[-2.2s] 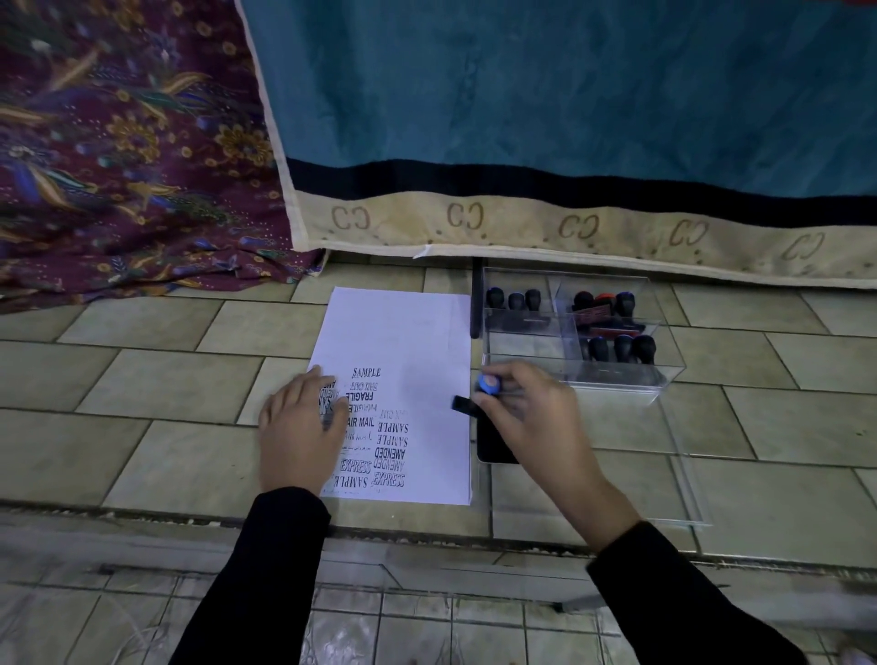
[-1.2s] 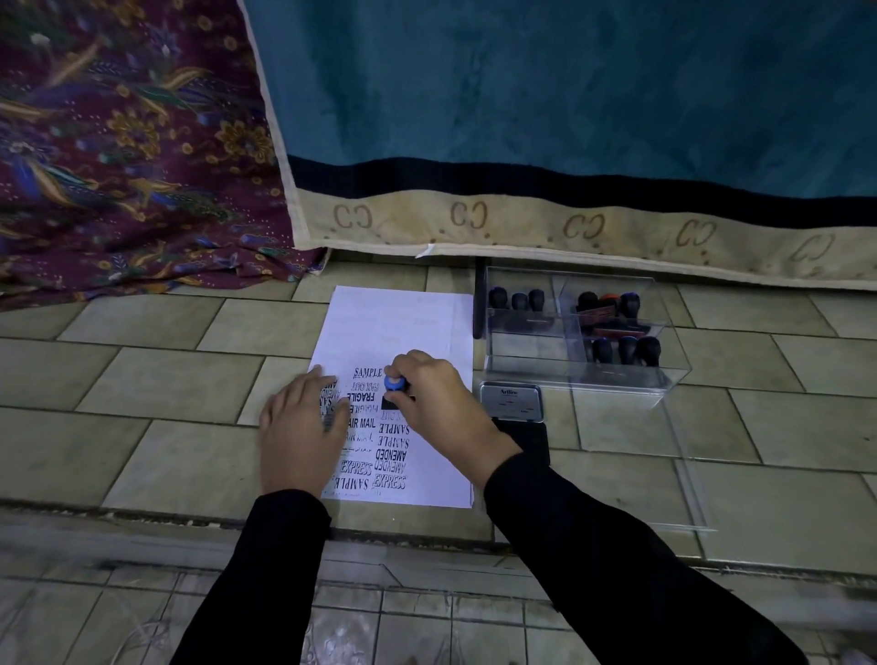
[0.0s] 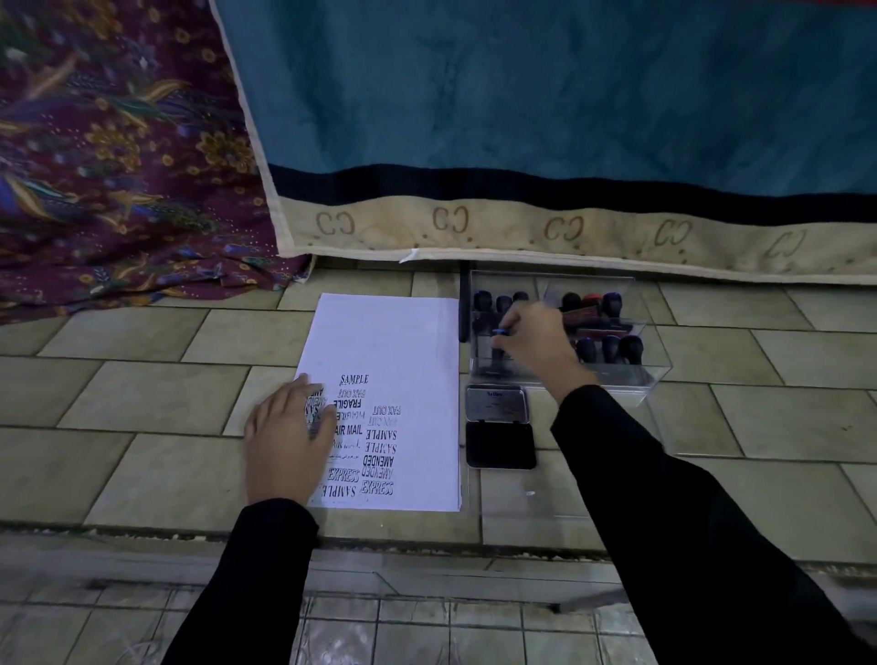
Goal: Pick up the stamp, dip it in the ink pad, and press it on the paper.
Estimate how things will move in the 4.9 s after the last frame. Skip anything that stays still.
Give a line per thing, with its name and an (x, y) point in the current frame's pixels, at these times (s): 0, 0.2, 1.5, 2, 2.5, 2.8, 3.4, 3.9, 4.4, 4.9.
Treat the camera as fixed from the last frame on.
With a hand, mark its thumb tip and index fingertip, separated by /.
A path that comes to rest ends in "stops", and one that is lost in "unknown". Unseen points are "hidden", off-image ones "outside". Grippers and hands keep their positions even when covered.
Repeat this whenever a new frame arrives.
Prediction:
black stamp with dark blue cap: (588, 352) (588, 352) (579, 329) (502, 429) (502, 442) (428, 399) (375, 388) (502, 406) (502, 433) (504, 442)
right hand: (494, 338)/(502, 333) (489, 341)/(486, 337) (571, 322)/(588, 301) (489, 438)/(493, 412) (500, 448)/(498, 434) (428, 402)/(424, 381) (372, 383)/(372, 373) (501, 407)/(501, 385) (495, 438)/(495, 415) (496, 448)/(497, 427)

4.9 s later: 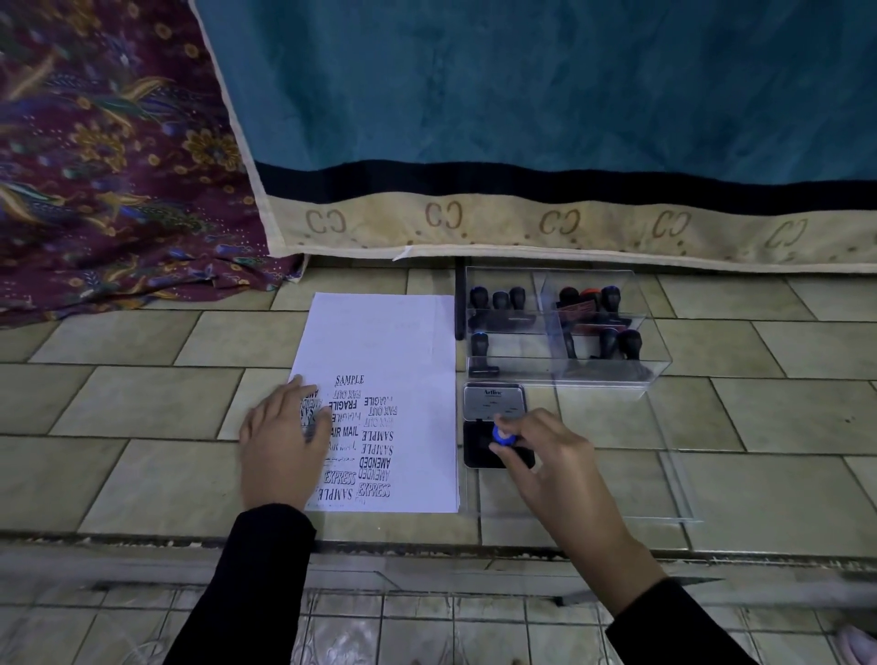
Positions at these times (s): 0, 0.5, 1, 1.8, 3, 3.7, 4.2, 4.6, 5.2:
black stamp with dark blue cap: (502, 441) (379, 371) (376, 375) (426, 327) (509, 348) stops
black stamp with blue cap: (608, 346) (608, 346) (608, 346) (608, 346) (609, 342) (594, 325) (507, 433) (504, 437) (379, 362)
right hand: (494, 448)/(495, 426) (375, 365)/(373, 350) (374, 368)/(371, 354) (422, 322)/(419, 305) (612, 336)/(614, 327) (588, 321)/(596, 301) (500, 438)/(494, 414) (498, 444)/(495, 422) (380, 359)/(374, 344)

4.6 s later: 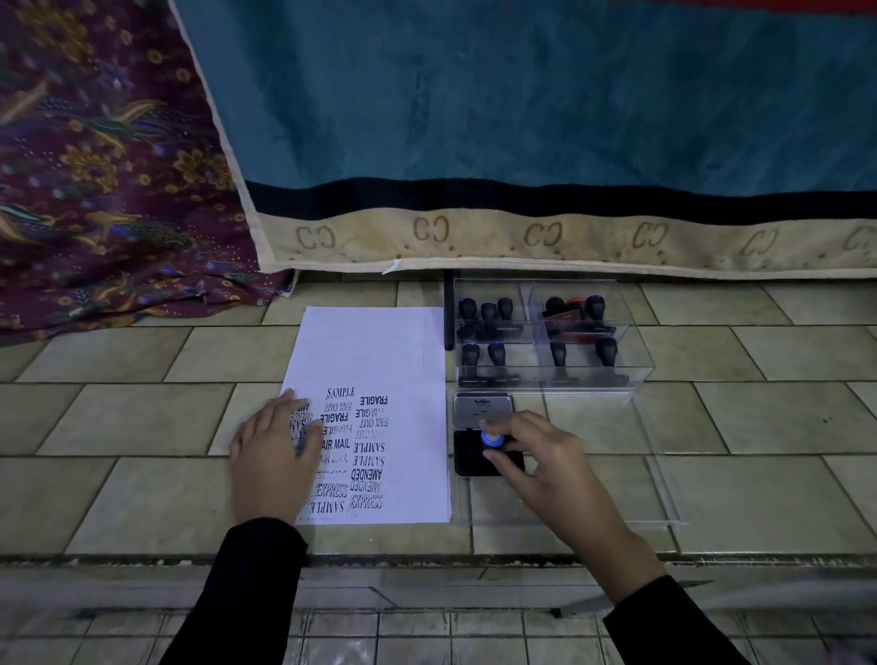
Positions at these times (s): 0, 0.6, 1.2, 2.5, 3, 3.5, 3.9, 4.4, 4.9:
black stamp with blue cap: (492, 444) (369, 374) (420, 357) (434, 386) (368, 374) (368, 378) (410, 315) (491, 337) (485, 348)
right hand: (487, 452)/(484, 430) (370, 371)/(364, 357) (421, 357)/(420, 335) (431, 384)/(439, 371) (364, 372)/(366, 362) (369, 377)/(367, 374) (404, 317)/(414, 298) (489, 331)/(498, 322) (545, 328)/(528, 325)

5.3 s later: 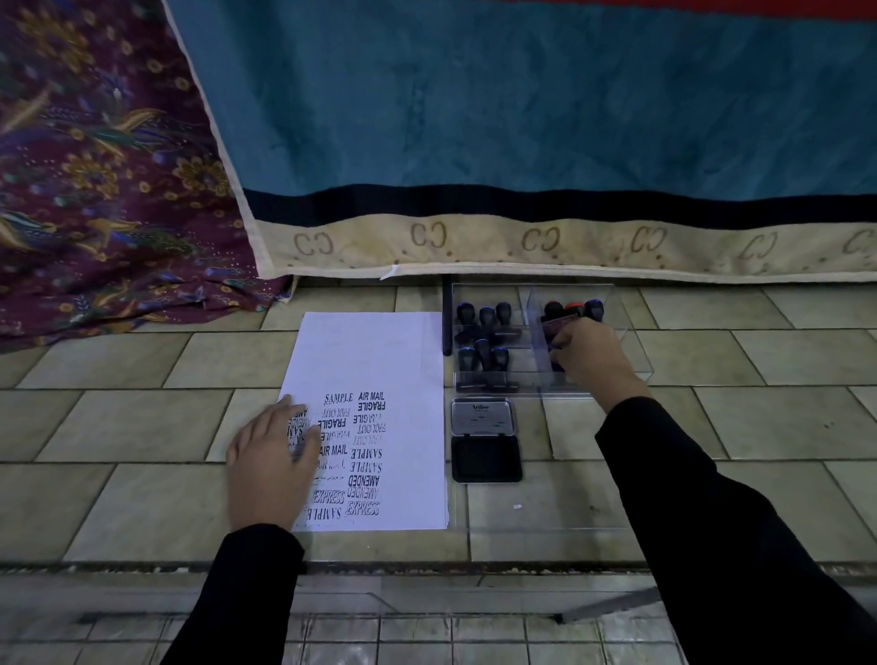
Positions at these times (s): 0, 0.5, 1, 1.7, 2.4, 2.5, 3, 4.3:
black stamp with indigo cap: (559, 357) (561, 358) (493, 455) (475, 459) (397, 511) (397, 511) (488, 449) (398, 503)
right hand: (551, 350)/(552, 349) (556, 354)/(566, 332) (486, 462)/(481, 436) (467, 468)/(468, 444) (388, 513)/(381, 487) (388, 513)/(382, 487) (481, 457)/(479, 431) (390, 507)/(384, 486)

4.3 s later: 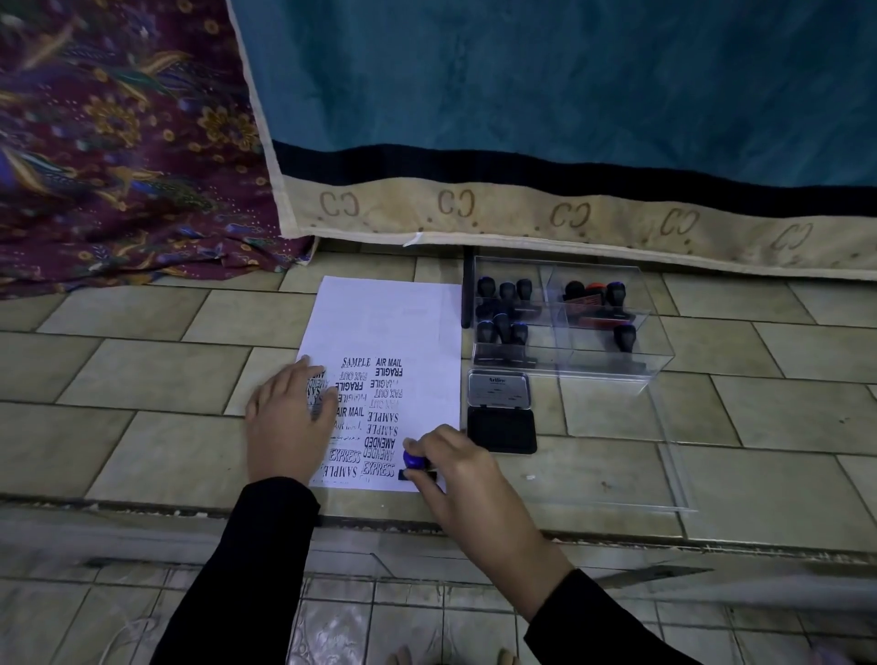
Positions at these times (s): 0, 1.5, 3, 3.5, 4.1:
black stamp with indigo cap: (415, 465) (554, 283) (530, 324) (533, 337) (533, 337)
right hand: (408, 467)/(403, 448) (549, 277)/(556, 262) (537, 322)/(533, 318) (635, 330)/(636, 324) (614, 320)/(625, 301)

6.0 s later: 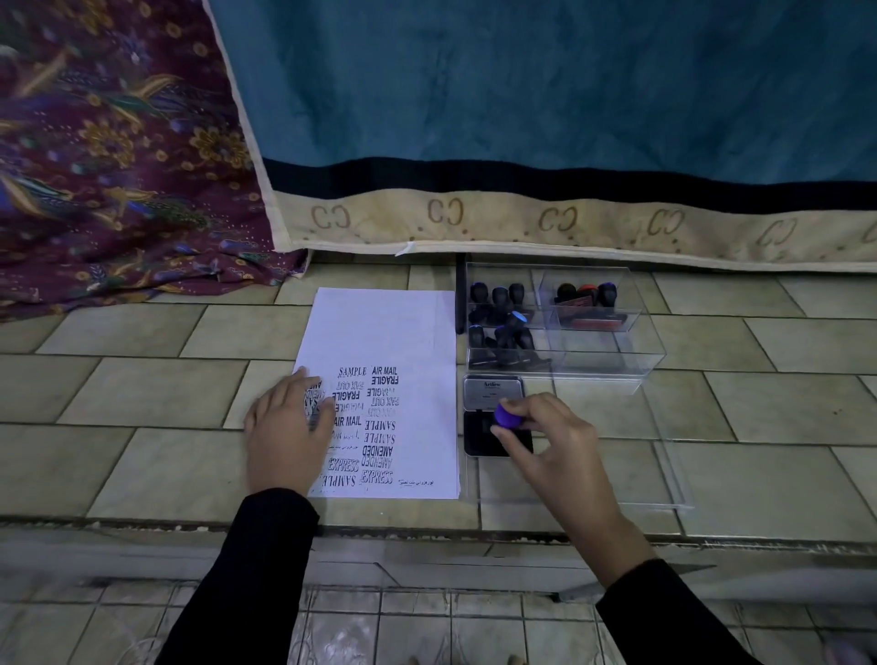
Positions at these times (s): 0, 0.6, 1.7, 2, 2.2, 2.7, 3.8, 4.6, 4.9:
black stamp with purple cap: (507, 420) (417, 455) (503, 415) (503, 415) (503, 416) (488, 421) (412, 439) (531, 314) (524, 319)
right hand: (493, 429)/(502, 412) (407, 462)/(407, 430) (491, 422)/(495, 396) (490, 421)/(496, 397) (489, 426)/(494, 402) (471, 428)/(479, 408) (405, 444)/(407, 429) (533, 315)/(540, 304) (521, 319)/(536, 328)

